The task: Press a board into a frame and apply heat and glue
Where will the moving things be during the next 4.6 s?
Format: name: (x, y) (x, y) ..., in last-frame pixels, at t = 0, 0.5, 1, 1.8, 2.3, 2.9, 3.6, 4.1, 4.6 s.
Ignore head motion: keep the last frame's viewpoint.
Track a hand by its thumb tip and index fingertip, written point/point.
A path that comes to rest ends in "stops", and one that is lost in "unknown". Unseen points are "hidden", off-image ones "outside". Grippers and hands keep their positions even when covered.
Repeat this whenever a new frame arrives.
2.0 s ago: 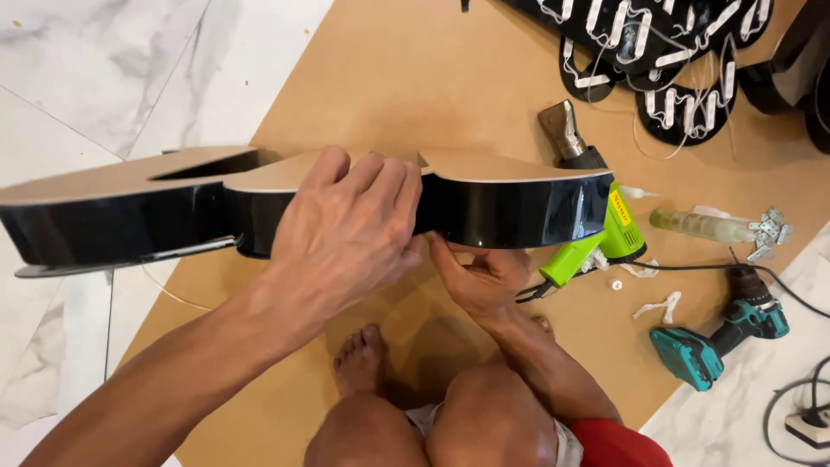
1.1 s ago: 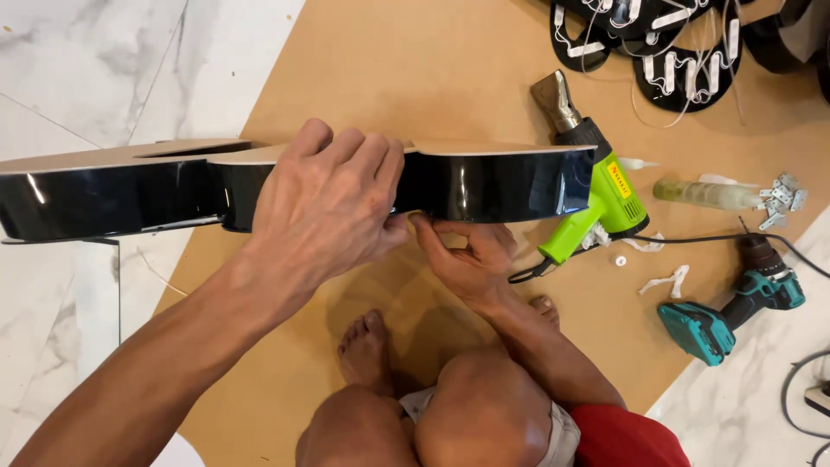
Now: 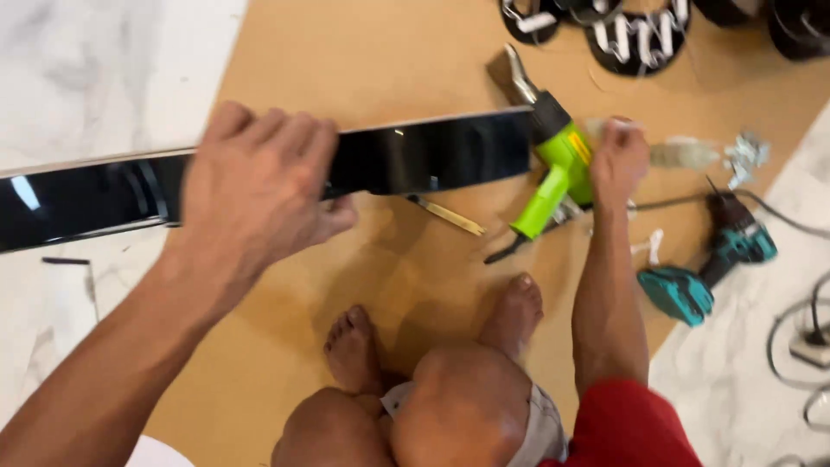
black m-shaped letter frame with tan board: (253, 175) (211, 184) (194, 181) (201, 185) (205, 183) (211, 182) (200, 185) (181, 187) (177, 187)
small white glue bottle: (597, 127) (427, 247) (445, 231) (424, 233) (431, 227) (481, 186) hidden hidden hidden
left hand: (340, 185)/(306, 148) (341, 185)/(312, 150) (336, 172)/(320, 158) (354, 193)/(314, 157) (355, 198)/(312, 153) (350, 187)/(312, 152) (335, 179)/(315, 157) (325, 164)/(317, 163) (319, 162)/(316, 170)
right hand: (595, 126)/(593, 127) (424, 269)/(435, 216) (476, 231)/(472, 208) (437, 229)/(448, 206) (445, 223)/(452, 204) (474, 186)/(480, 178) (495, 217)/(552, 218) (336, 178)/(344, 156) (337, 182)/(342, 158)

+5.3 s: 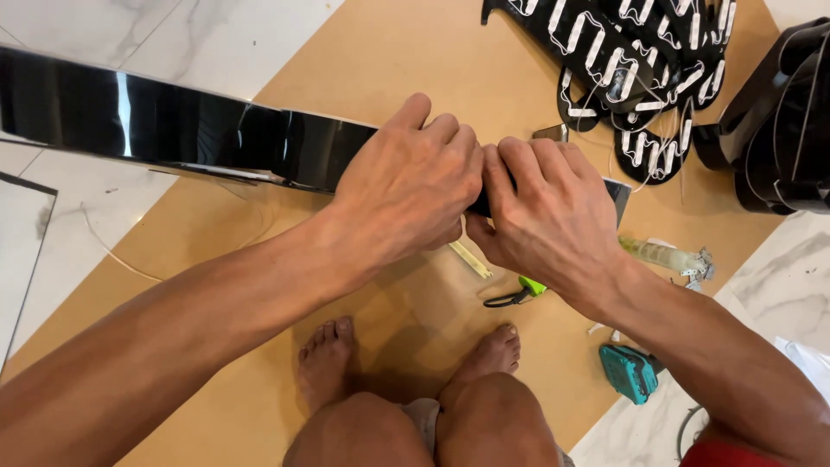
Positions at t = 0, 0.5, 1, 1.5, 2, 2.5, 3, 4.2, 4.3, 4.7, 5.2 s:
black m-shaped letter frame with tan board: (314, 150) (311, 147) (317, 145) (325, 144) (329, 145) (325, 142) (328, 140) (329, 142) (329, 142) (336, 140) (337, 141)
left hand: (449, 172)/(445, 177) (450, 176)/(442, 174) (448, 171)/(445, 169) (454, 191)/(444, 162) (456, 188)/(442, 156) (461, 191)/(443, 159) (453, 184)/(441, 155) (454, 184)/(442, 157) (454, 187)/(443, 157) (449, 187)/(439, 152) (416, 199)/(419, 131)
right hand: (482, 194)/(506, 183) (467, 193)/(502, 174) (476, 191)/(504, 173) (481, 191)/(505, 163) (478, 192)/(504, 163) (479, 194)/(503, 163) (481, 192)/(503, 166) (483, 196)/(504, 163) (484, 195)/(504, 164) (488, 192)/(505, 165) (475, 197)/(500, 157)

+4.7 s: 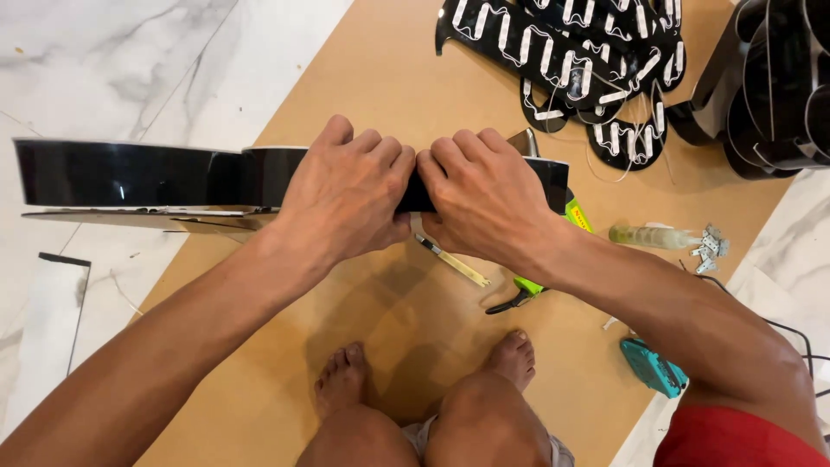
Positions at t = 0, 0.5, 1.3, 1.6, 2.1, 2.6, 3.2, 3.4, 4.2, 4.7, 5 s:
black m-shaped letter frame with tan board: (293, 179) (293, 180) (291, 168) (282, 163) (277, 161) (274, 160) (272, 158) (277, 161) (296, 189) (297, 193) (303, 194)
left hand: (404, 203)/(387, 174) (372, 218)/(363, 159) (378, 213)/(376, 130) (336, 201)/(352, 185) (328, 174)/(338, 179) (332, 185)/(320, 188) (330, 198)/(317, 111) (329, 192)/(332, 165) (325, 201)/(350, 209) (305, 205)/(356, 214) (313, 203)/(355, 214)
right hand: (437, 202)/(445, 175) (428, 208)/(440, 169) (390, 205)/(391, 125) (383, 198)/(379, 135) (378, 202)/(371, 151) (356, 187)/(358, 192) (353, 187)/(365, 196) (357, 190)/(367, 195) (374, 214)/(374, 209) (377, 217)/(373, 214) (398, 224)/(380, 215)

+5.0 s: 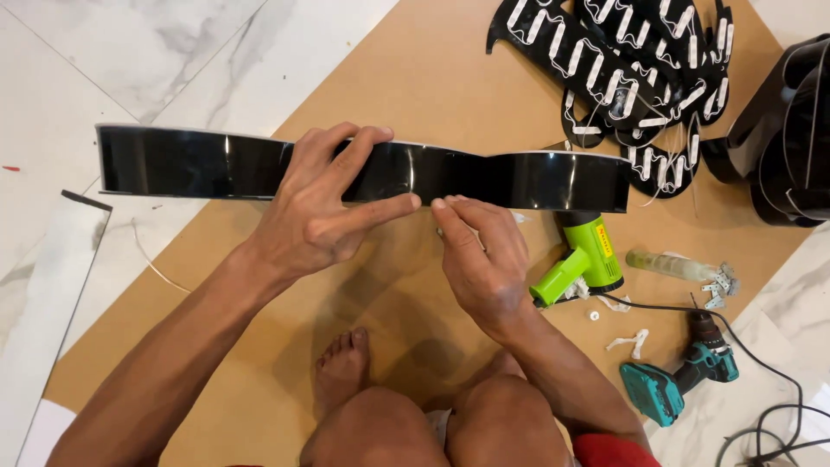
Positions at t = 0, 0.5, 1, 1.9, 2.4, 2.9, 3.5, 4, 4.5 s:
small white glue bottle: hidden (518, 215) (521, 216) (548, 232) (546, 230) (535, 232) (527, 228) (527, 228) (554, 235)
left hand: (377, 183)/(416, 200) (373, 181)/(418, 199) (394, 194)/(426, 204) (388, 185)/(410, 201) (375, 181)/(419, 197) (385, 184)/(415, 197) stops
right hand: (450, 216)/(436, 204) (511, 249)/(497, 244) (506, 215)/(507, 228) (563, 240)/(548, 214) (561, 236)/(546, 217) (539, 235)/(532, 217) (529, 228)/(525, 211) (526, 227)/(526, 212) (547, 233)/(543, 217)

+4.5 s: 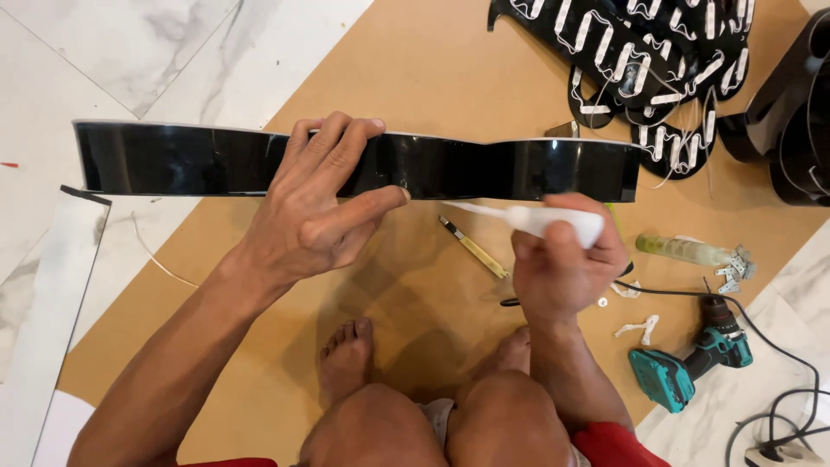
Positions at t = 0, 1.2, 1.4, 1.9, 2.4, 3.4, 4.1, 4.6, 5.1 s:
small white glue bottle: (555, 223) (469, 211) (469, 212) (468, 212) (469, 212) (479, 237) (434, 257) stops
left hand: (370, 174)/(394, 188) (388, 182)/(398, 189) (389, 185)/(399, 192) (388, 186)/(396, 193) (384, 184)/(398, 191) stops
right hand: (548, 221)/(544, 204) (431, 203)/(456, 133) (430, 204)/(455, 135) (430, 207)/(453, 137) (430, 206)/(453, 135) (428, 228)/(476, 154) (434, 262)/(429, 248) (474, 259)/(479, 255) (438, 262)/(447, 273)

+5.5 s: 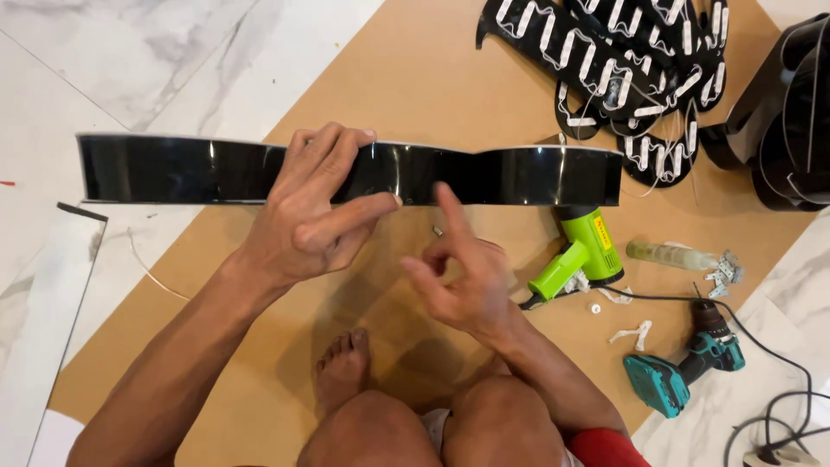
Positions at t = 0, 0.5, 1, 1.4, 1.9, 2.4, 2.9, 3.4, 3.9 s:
black m-shaped letter frame with tan board: (353, 173) (350, 173) (347, 167) (341, 167) (339, 169) (335, 169) (342, 168) (353, 163) (379, 161)
left hand: (368, 185)/(386, 198) (368, 183)/(384, 194) (381, 193)/(353, 127) (381, 198)/(357, 129) (383, 196)/(356, 128) (386, 189)/(357, 125) (392, 213)/(368, 158) (229, 207)/(127, 165) (226, 182)/(218, 163)
right hand: (414, 251)/(438, 200) (533, 198)/(533, 194) (435, 217)/(438, 122) (447, 211)/(453, 142) (453, 203)/(454, 145) (447, 190)/(455, 141) (447, 187)/(457, 140) (445, 203)/(443, 120) (467, 159)/(467, 88)

